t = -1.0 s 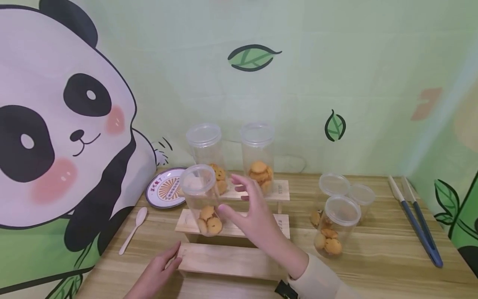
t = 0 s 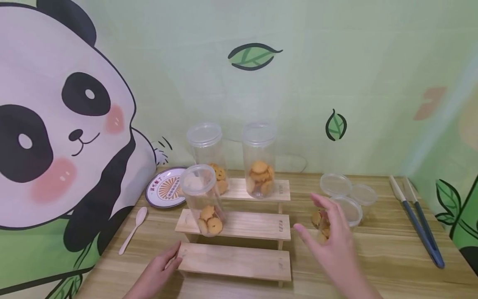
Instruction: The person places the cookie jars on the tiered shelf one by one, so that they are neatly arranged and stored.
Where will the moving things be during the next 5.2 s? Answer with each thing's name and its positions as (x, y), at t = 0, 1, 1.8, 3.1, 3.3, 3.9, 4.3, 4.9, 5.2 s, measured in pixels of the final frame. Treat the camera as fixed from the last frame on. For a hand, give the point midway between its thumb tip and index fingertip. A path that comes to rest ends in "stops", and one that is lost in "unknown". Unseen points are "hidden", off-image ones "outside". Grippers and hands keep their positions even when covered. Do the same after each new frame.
tall clear jar of golden cookies: (341, 223) (341, 223) (337, 229) (341, 228) (342, 224) (332, 217) (317, 213) (287, 213) (274, 212)
right hand: (295, 205) (342, 209) (332, 210) (337, 207) (337, 205) (328, 199) (315, 196) (287, 195) (275, 193)

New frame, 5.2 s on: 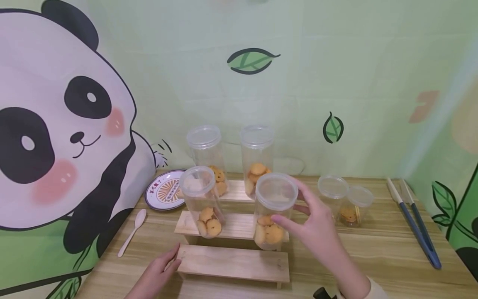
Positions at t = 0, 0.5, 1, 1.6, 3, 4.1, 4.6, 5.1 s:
tall clear jar of golden cookies: (273, 212) (264, 207) (262, 205) stops
right hand: (273, 194) (262, 190) (260, 187) (257, 184) (299, 178) (326, 185) stops

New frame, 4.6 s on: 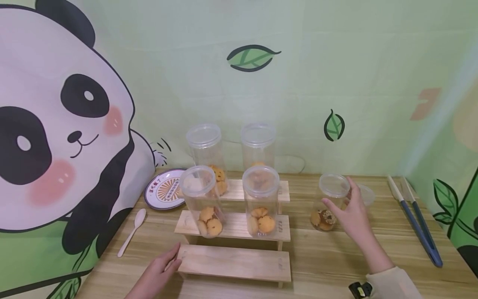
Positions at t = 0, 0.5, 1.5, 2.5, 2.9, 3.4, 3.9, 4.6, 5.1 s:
clear jar with chocolate-topped cookies: (329, 203) (329, 203) (335, 205) (323, 231) (306, 242) (276, 249) (247, 248) (218, 249) (205, 250)
right hand: (326, 185) (325, 185) (330, 187) (316, 212) (300, 223) (274, 232) (248, 232) (218, 231) (206, 233)

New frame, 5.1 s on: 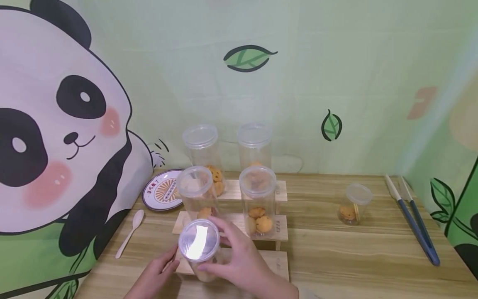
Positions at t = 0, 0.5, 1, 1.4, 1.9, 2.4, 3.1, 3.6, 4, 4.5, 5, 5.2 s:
right hand: (203, 234) (200, 229) (199, 227) (199, 227) (201, 227) (218, 241) (267, 229) (299, 214) (323, 202) (347, 195) (357, 194) (356, 194)

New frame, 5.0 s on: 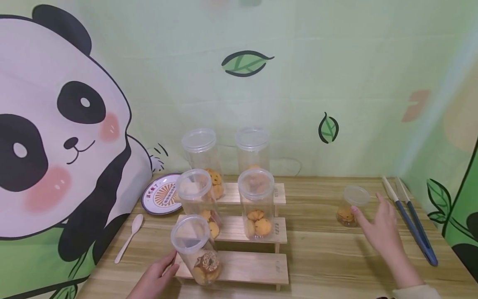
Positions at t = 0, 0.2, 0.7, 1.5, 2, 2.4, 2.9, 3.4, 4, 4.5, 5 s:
small clear cookie jar: (352, 206) (352, 206) (352, 206) (352, 206) (352, 205) (351, 206) (346, 210) (340, 213) (330, 224) (310, 239) (287, 247)
right hand: (354, 196) (353, 195) (350, 194) (345, 192) (345, 192) (343, 195) (339, 197) (331, 202) (321, 213) (300, 228) (279, 237)

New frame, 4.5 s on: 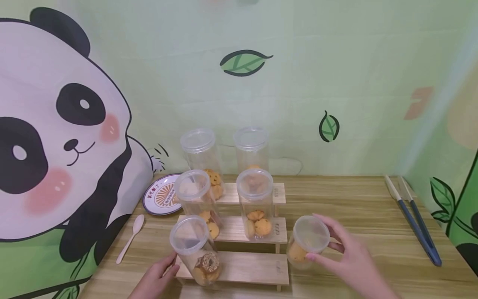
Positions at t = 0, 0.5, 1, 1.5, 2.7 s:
small clear cookie jar: (307, 241) (284, 249) (264, 257) (257, 258) (259, 256)
right hand: (300, 229) (278, 237) (259, 245) (252, 246) (253, 244)

